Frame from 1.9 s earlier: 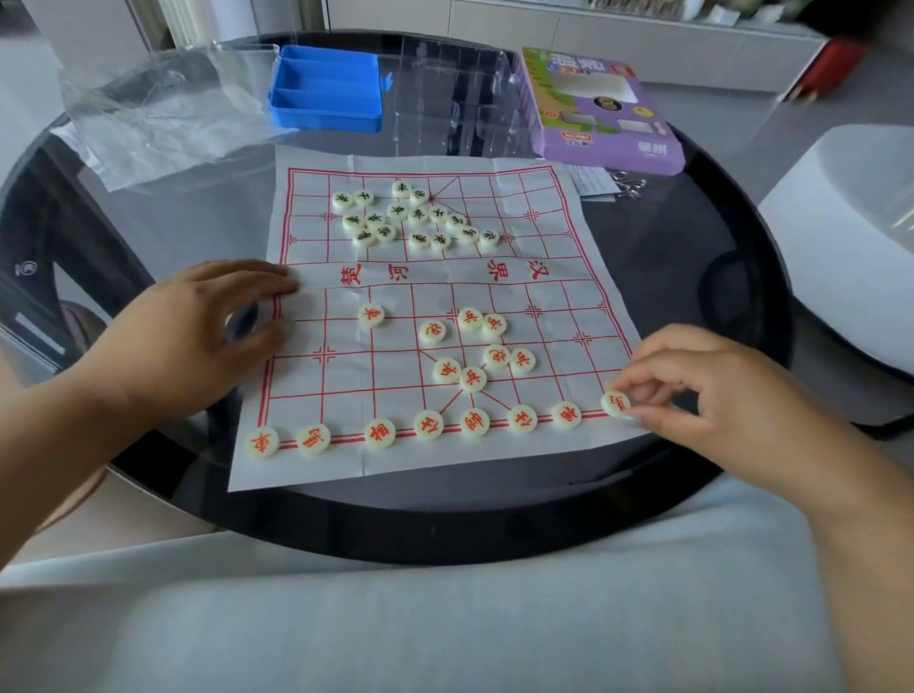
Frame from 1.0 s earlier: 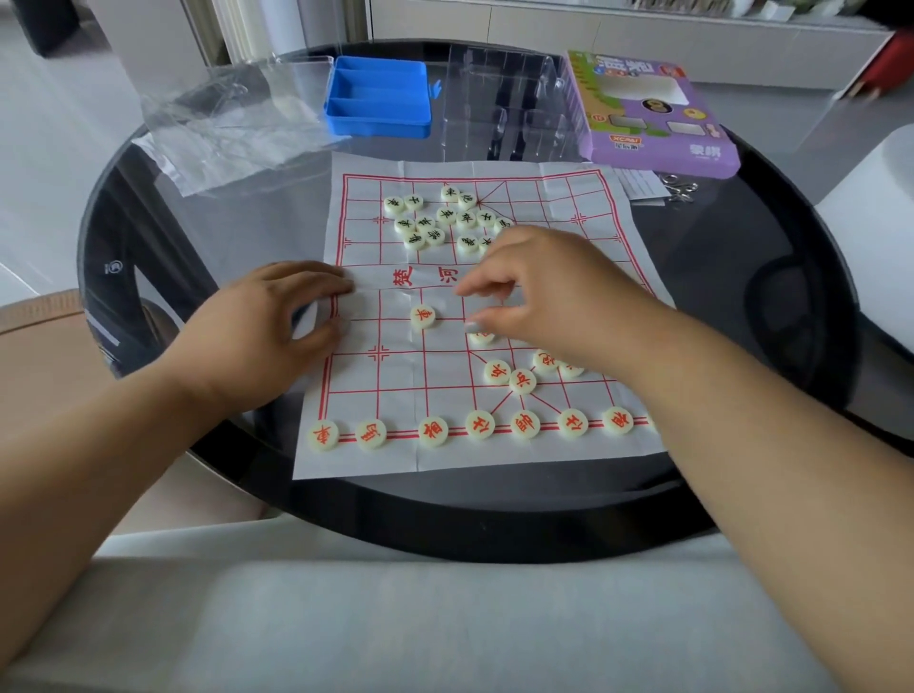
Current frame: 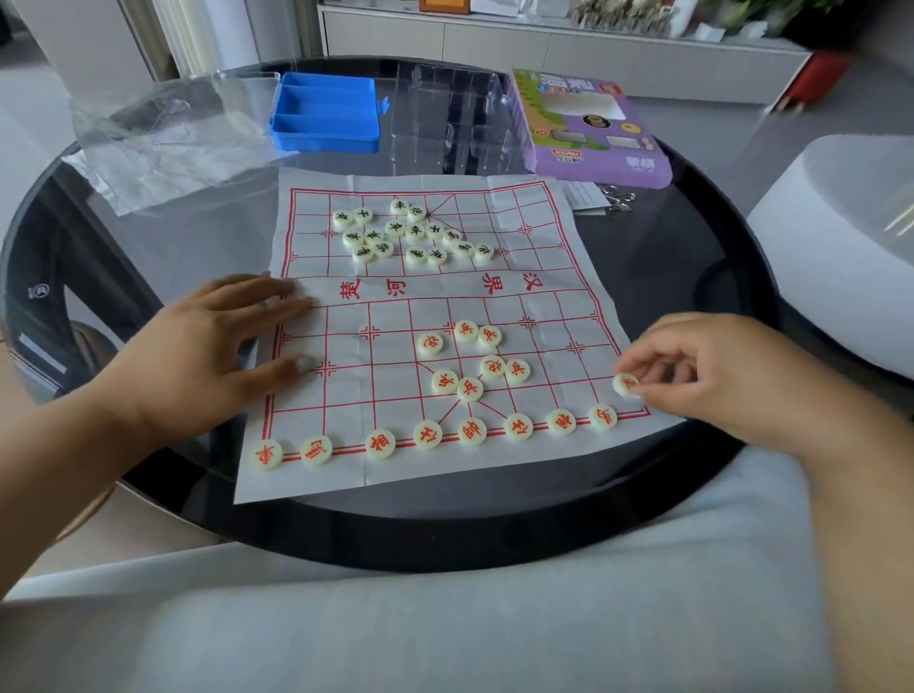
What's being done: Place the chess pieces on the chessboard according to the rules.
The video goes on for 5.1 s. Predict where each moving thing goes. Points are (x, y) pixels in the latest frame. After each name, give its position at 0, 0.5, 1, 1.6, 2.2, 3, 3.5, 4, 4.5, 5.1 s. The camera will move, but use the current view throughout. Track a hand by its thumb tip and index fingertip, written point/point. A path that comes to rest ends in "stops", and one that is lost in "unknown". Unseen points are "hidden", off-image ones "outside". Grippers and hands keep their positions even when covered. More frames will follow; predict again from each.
round red chariot chess piece: (626, 383) (640, 411) stops
round red soldier chess piece: (517, 370) (517, 370) (517, 370) (517, 374) (606, 305) hidden hidden hidden hidden (585, 315)
round red soldier chess piece: (488, 336) (488, 336) (488, 336) (488, 336) (488, 336) (488, 336) (531, 318) hidden hidden hidden
round red soldier chess piece: (466, 330) (466, 330) (466, 330) (466, 330) (466, 330) (466, 330) (466, 330) (459, 330) (447, 322) (447, 322)
round red cannon chess piece: (430, 343) (430, 343) (430, 343) (430, 343) (430, 343) (430, 343) (430, 343) (430, 343) (430, 343) (360, 344)
left hand: (309, 357)/(313, 301) (307, 357)/(313, 300) (305, 357)/(310, 299) (305, 356)/(310, 299) (305, 354)/(317, 303) (304, 356)/(307, 296) (307, 355)/(309, 295) (306, 357)/(308, 294) (305, 354)/(307, 292) (256, 294)/(302, 291)
right hand: (618, 393)/(612, 381) (642, 422)/(627, 411) (627, 378)/(609, 365) (507, 371)/(500, 358) (597, 310)/(604, 301) (494, 335)/(484, 316) (522, 321)/(519, 315) (506, 321)/(446, 309) (474, 317)/(430, 294) (347, 338)/(342, 327)

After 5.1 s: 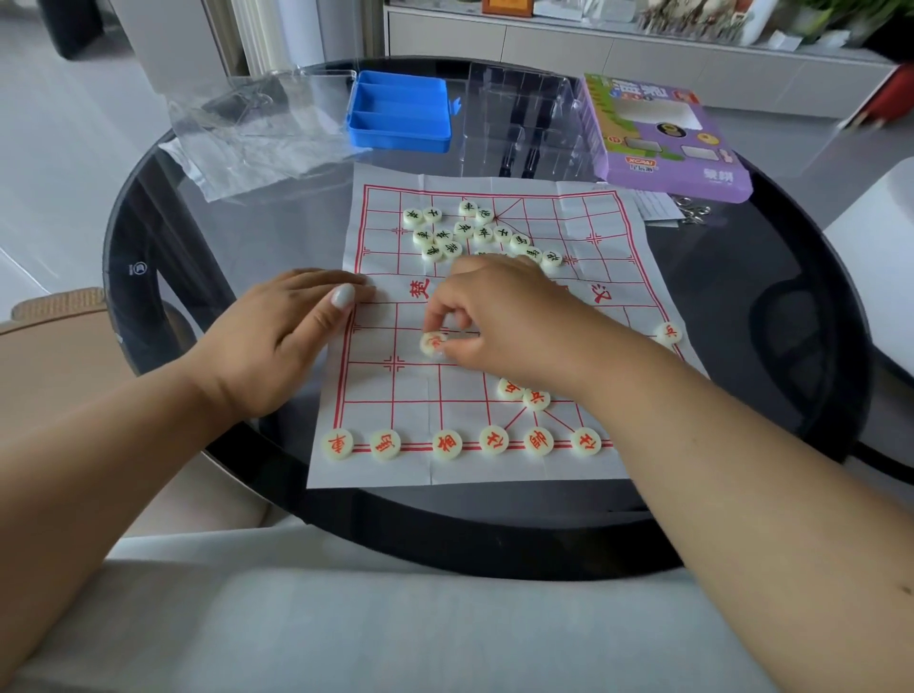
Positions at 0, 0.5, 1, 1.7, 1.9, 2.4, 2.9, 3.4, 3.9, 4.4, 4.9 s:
round red cannon chess piece: (434, 343) (393, 362) stops
round red cannon chess piece: (560, 378) (560, 378) (562, 383) (653, 366) (644, 363) hidden hidden hidden hidden hidden hidden
round red soldier chess piece: (536, 399) (536, 399) (536, 399) (536, 399) (536, 399) (536, 398) (486, 313) (439, 331) stops
round red soldier chess piece: (510, 389) (510, 389) (510, 389) (510, 389) (510, 389) (510, 389) (510, 389) (510, 389) (510, 388) (388, 319) (353, 330)
left hand: (346, 287)/(378, 286) (341, 283)/(376, 280) (340, 278)/(368, 275) (346, 280)/(367, 273) (346, 281)/(366, 272) (346, 280)/(364, 272) (340, 271)/(364, 272) (326, 261)/(356, 263) (319, 254)/(348, 259) (305, 245)/(343, 261) (308, 245)/(342, 260)
right hand: (423, 336)/(418, 325) (501, 308)/(483, 278) (562, 396)/(551, 373) (649, 375)/(650, 365) (642, 372)/(641, 359) (526, 408)/(523, 383) (475, 318)/(477, 301) (424, 342)/(423, 319) (507, 411)/(497, 378) (375, 326)/(376, 311) (352, 332)/(345, 318)

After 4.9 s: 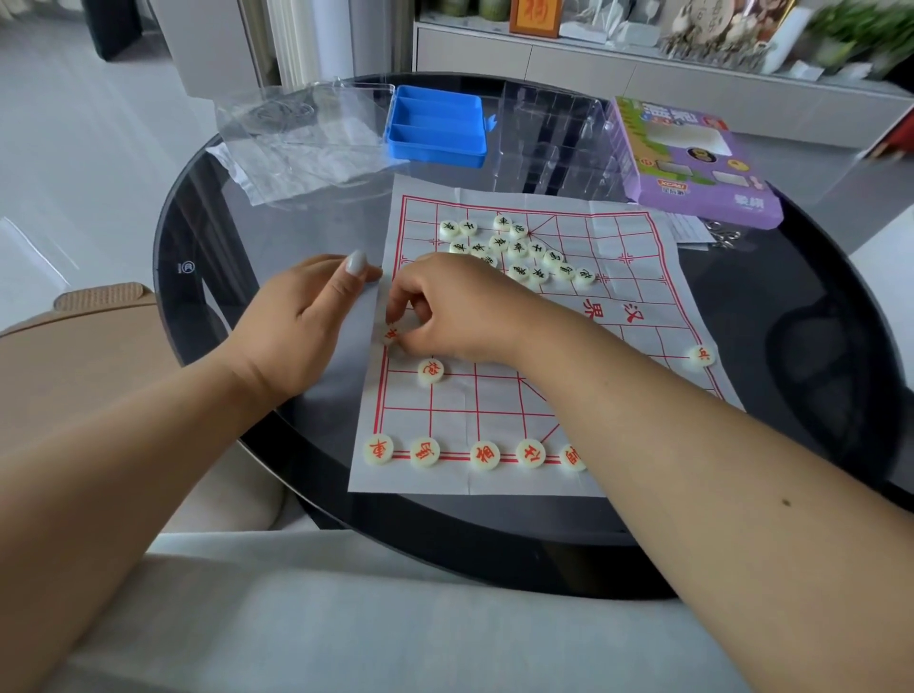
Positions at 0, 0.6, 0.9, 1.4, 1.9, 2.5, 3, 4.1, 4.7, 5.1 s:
round black general chess piece: (487, 262) (487, 262) (487, 262) (487, 262) (487, 262) (486, 262) (552, 202) (525, 217) stops
left hand: (359, 253)/(384, 268) (362, 256)/(388, 272) (379, 258)/(394, 268) (403, 248)/(408, 219) (402, 257)/(408, 227) (408, 247)/(411, 235) (404, 260)/(410, 229) (397, 256)/(404, 223) stops
right hand: (393, 339)/(387, 326) (428, 330)/(379, 323) (510, 316)/(467, 300) (605, 250)/(575, 243) (559, 218)/(532, 211) (476, 271)/(482, 255) (550, 205)/(554, 203) (530, 217)/(520, 201) (562, 214)/(523, 203) (529, 250)/(527, 238)

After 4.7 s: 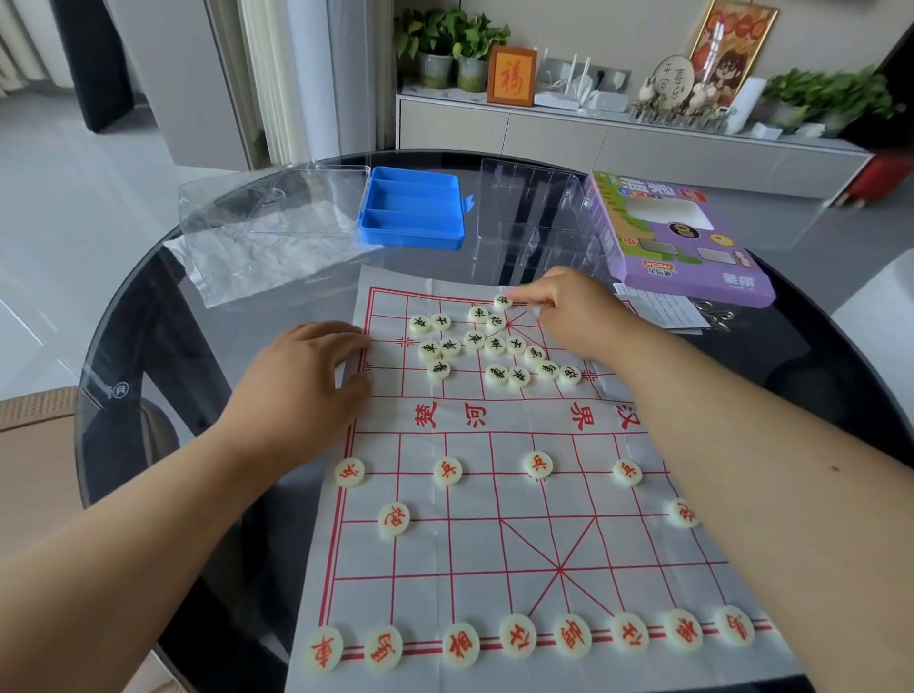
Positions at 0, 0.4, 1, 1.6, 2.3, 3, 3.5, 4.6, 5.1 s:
round black advisor chess piece: (516, 344) (515, 341) (542, 302) (533, 305) hidden hidden hidden hidden hidden
round black advisor chess piece: (441, 321) (441, 321) (441, 321) (441, 321) (449, 307) (471, 300) stops
round black elephant chess piece: (438, 369) (438, 369) (438, 369) (438, 369) (438, 369) (438, 369) (438, 369) (459, 290) (438, 298)
right hand: (547, 301)/(505, 289) (514, 345)/(510, 332) (540, 306)/(541, 299) (551, 298)/(529, 289) (490, 289)/(446, 293) (526, 280)/(476, 284) (479, 329)/(457, 319) (447, 291)/(455, 282) (427, 299)/(437, 289)

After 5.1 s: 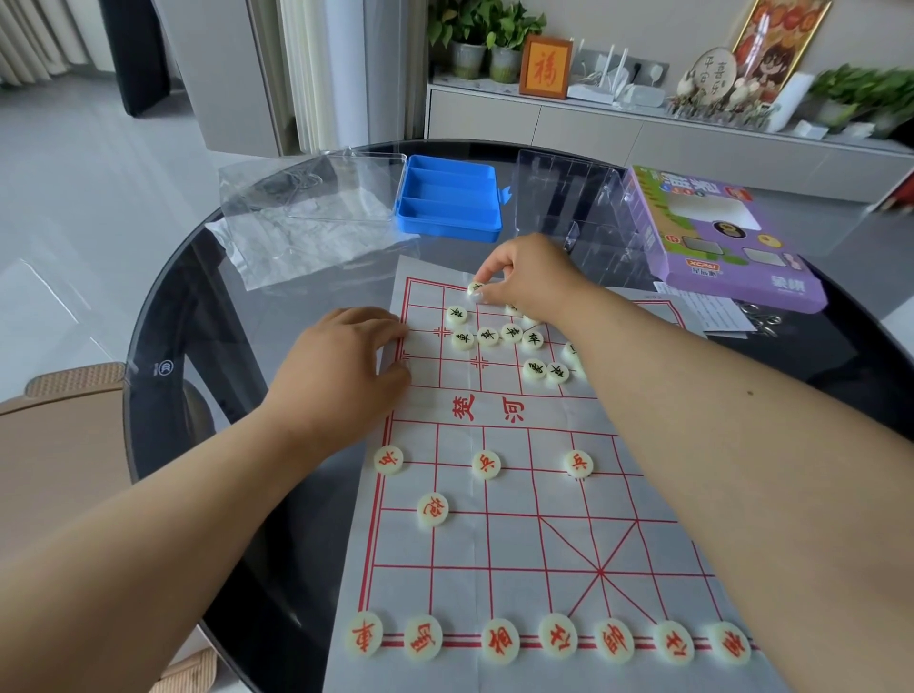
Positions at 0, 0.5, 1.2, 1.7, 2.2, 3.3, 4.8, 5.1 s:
round black elephant chess piece: (534, 370) (534, 370) (534, 370) (613, 273) (601, 300) stops
round black horse chess piece: (574, 351) (574, 351) (574, 351) (574, 351) (574, 351) (574, 351) (645, 300) (631, 300)
right hand: (463, 290)/(473, 280) (517, 278)/(516, 269) (538, 364)/(531, 344) (608, 278)/(612, 269) (601, 302)/(602, 292) (588, 353)/(594, 344) (650, 304)/(646, 297) (636, 303)/(630, 307)

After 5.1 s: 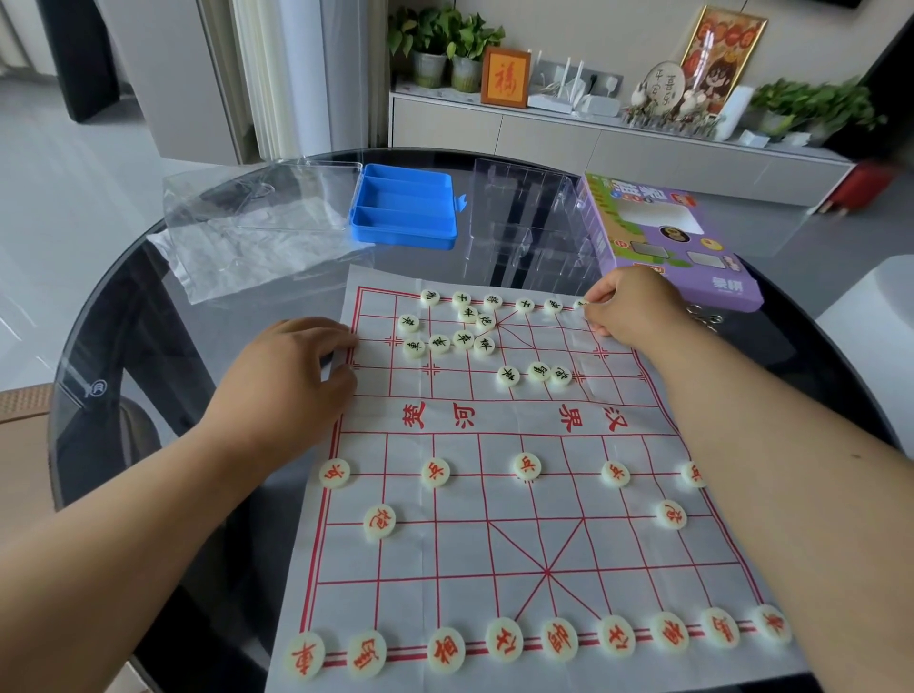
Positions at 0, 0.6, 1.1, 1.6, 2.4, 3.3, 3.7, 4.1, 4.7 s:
round black horse chess piece: (537, 372) (537, 372) (536, 372) (403, 282) (393, 295) stops
round black chariot chess piece: (414, 347) (414, 347) (414, 347) (414, 347) (414, 347) (397, 330) (360, 294) stops
right hand: (587, 306)/(582, 311) (565, 363)/(562, 344) (532, 382)/(531, 365) (394, 285)/(403, 278) (403, 318)/(405, 304) (385, 338)/(391, 321) (355, 295)/(364, 285) (390, 255)/(404, 236) (517, 318)/(507, 315)

